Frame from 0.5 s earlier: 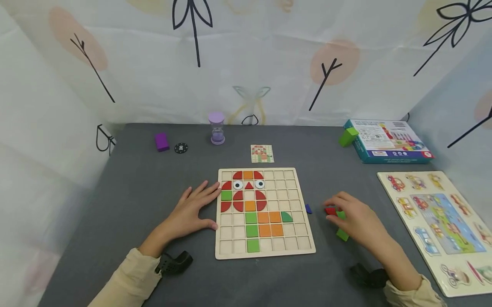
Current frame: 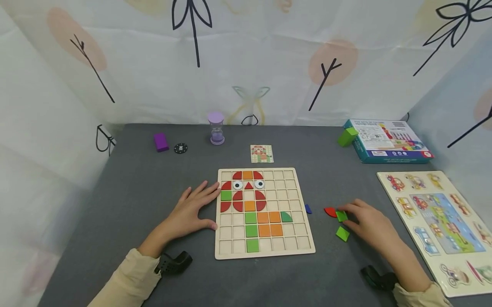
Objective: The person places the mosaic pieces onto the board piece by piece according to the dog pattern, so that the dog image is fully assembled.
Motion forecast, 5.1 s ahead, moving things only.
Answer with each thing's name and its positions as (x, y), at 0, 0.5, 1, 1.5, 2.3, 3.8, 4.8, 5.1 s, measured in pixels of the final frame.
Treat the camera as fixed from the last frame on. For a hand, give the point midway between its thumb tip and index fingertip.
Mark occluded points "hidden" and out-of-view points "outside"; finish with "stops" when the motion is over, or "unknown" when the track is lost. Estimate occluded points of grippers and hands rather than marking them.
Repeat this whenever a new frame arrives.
green square tile: (342, 216) (320, 216) (291, 228) stops
green square tile: (343, 234) (343, 234) (343, 234) (340, 233) (335, 231) (292, 243) stops
red quarter-circle tile: (348, 208) (348, 208) (348, 208) (348, 208) (348, 208) hidden (329, 194) (288, 181)
right hand: (337, 218) (315, 220) (284, 232) (292, 229) (328, 236) (333, 214) (323, 197) (282, 185)

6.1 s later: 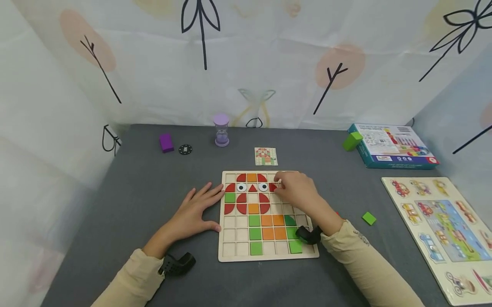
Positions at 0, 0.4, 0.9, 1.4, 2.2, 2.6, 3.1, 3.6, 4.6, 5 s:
green square tile: (369, 218) (366, 217) (362, 216) (291, 198) (275, 198) stops
red quarter-circle tile: (335, 215) (335, 215) (335, 215) (335, 215) (335, 215) (335, 216) (334, 217) (319, 210) (276, 206) (275, 206)
right hand: (273, 187) (337, 211) (354, 218) (287, 201) (270, 200) (304, 200) (329, 218) (313, 213) (269, 209) (271, 210)

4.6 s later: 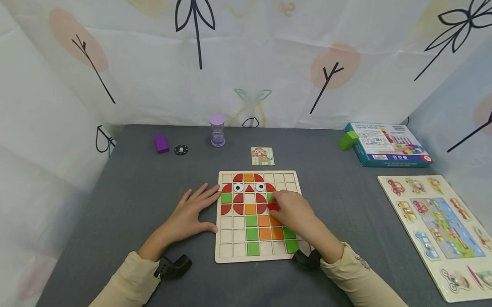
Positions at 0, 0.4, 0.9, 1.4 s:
right hand: (266, 209) (268, 210) (298, 202) (304, 213)

